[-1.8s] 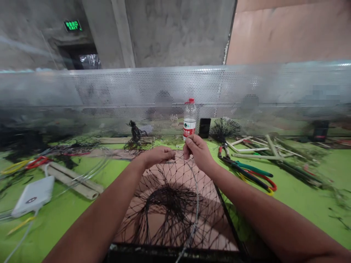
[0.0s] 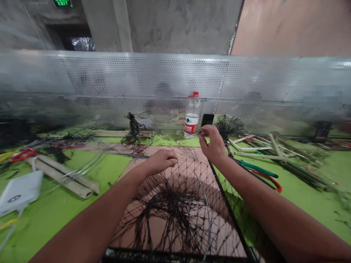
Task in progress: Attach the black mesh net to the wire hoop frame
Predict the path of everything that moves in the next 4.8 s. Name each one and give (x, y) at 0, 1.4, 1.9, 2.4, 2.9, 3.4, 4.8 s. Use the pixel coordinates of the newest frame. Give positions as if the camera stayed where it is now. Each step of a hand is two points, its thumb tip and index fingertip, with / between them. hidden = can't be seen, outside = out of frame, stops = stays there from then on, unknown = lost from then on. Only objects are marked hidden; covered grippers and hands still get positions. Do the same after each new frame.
left hand: (177, 162)/(175, 166) (178, 161)/(181, 161) (178, 160)/(184, 154) (175, 157)/(176, 158) (174, 158)/(175, 162) (174, 157)/(175, 161) (174, 156)/(178, 156)
right hand: (200, 138)/(197, 129) (185, 156)/(183, 151) (181, 156)/(178, 157) (191, 149)/(187, 141) (179, 166)/(177, 167) (181, 160)/(186, 163) (182, 153)/(178, 160)

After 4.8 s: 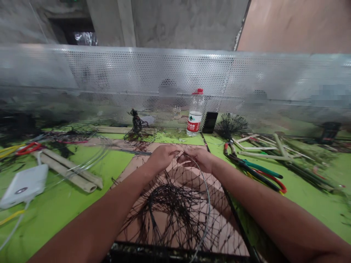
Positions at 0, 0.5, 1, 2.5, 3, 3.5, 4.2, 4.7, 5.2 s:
left hand: (177, 153)/(181, 154) (177, 153)/(179, 153) (177, 154)/(178, 156) (175, 150)/(172, 152) (176, 150)/(170, 155) (175, 149)/(169, 155) (180, 153)/(178, 154) (180, 155)/(181, 154) (178, 154)/(183, 148)
right hand: (185, 150)/(181, 157) (191, 148)/(194, 149) (183, 164)/(185, 165) (188, 145)/(187, 151) (181, 154)/(179, 157) (191, 138)/(191, 143) (191, 136)/(191, 141) (187, 139)/(187, 144) (190, 137)/(189, 143)

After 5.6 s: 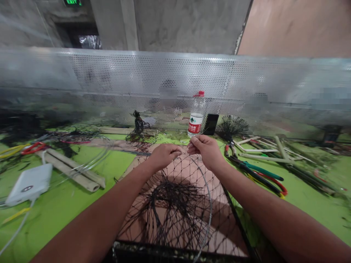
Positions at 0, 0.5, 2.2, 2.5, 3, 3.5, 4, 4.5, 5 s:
left hand: (180, 154)/(182, 154) (185, 157)/(181, 158) (184, 157)/(183, 158) (185, 157)/(183, 157) (184, 156)/(183, 156) (181, 154)/(182, 143) (181, 153)/(182, 152) (182, 154)/(183, 152) (182, 155)/(185, 150)
right hand: (192, 138)/(192, 144) (196, 138)/(197, 143) (194, 147)/(196, 150) (193, 146)/(193, 151) (189, 146)/(191, 149) (188, 154)/(190, 151) (184, 157)/(186, 159) (186, 154)/(186, 157) (186, 155)/(185, 156)

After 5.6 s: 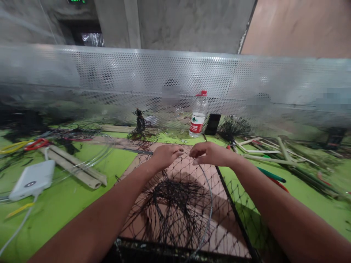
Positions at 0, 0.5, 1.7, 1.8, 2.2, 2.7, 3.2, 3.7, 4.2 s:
left hand: (183, 153)/(183, 151) (179, 156)/(181, 155) (180, 155)/(180, 158) (179, 153)/(180, 156) (181, 153)/(179, 157) (181, 155)/(184, 153) (187, 157)/(187, 154) (184, 154)/(182, 155) (183, 153)/(180, 154)
right hand: (194, 163)/(190, 157) (188, 153)/(187, 156) (200, 134)/(204, 137) (200, 134)/(205, 137) (202, 134)/(209, 136) (204, 132)/(210, 135) (203, 133)/(206, 136) (200, 137)/(202, 138) (195, 147)/(189, 142)

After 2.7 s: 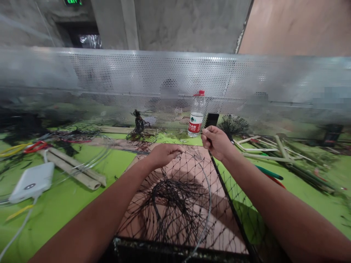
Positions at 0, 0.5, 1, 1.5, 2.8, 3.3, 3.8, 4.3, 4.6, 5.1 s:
right hand: (201, 131)/(207, 134) (200, 133)/(204, 136) (197, 137)/(200, 137) (192, 146)/(187, 142) (189, 151)/(192, 151) (185, 157)/(185, 154) (193, 146)/(192, 145) (185, 153)/(183, 154) (184, 162)/(183, 160) (183, 160)/(184, 162)

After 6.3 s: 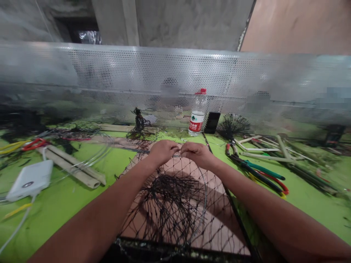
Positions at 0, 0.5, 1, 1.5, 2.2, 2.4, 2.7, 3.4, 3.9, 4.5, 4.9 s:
left hand: (179, 150)/(178, 151) (179, 152)/(181, 152) (185, 155)/(181, 152) (182, 153)/(182, 150) (183, 153)/(181, 153) (183, 153)/(182, 154) (185, 155)/(183, 155) (186, 155)/(183, 158) (185, 154)/(190, 154) (181, 153)/(185, 151) (182, 153)/(186, 152)
right hand: (182, 154)/(181, 157) (185, 148)/(186, 150) (185, 146)/(187, 148) (186, 146)/(189, 147) (187, 143)/(190, 145) (187, 143)/(191, 145) (188, 142)/(191, 143) (187, 143)/(190, 145) (189, 147)/(193, 148) (193, 148)/(186, 142) (191, 149)/(188, 150)

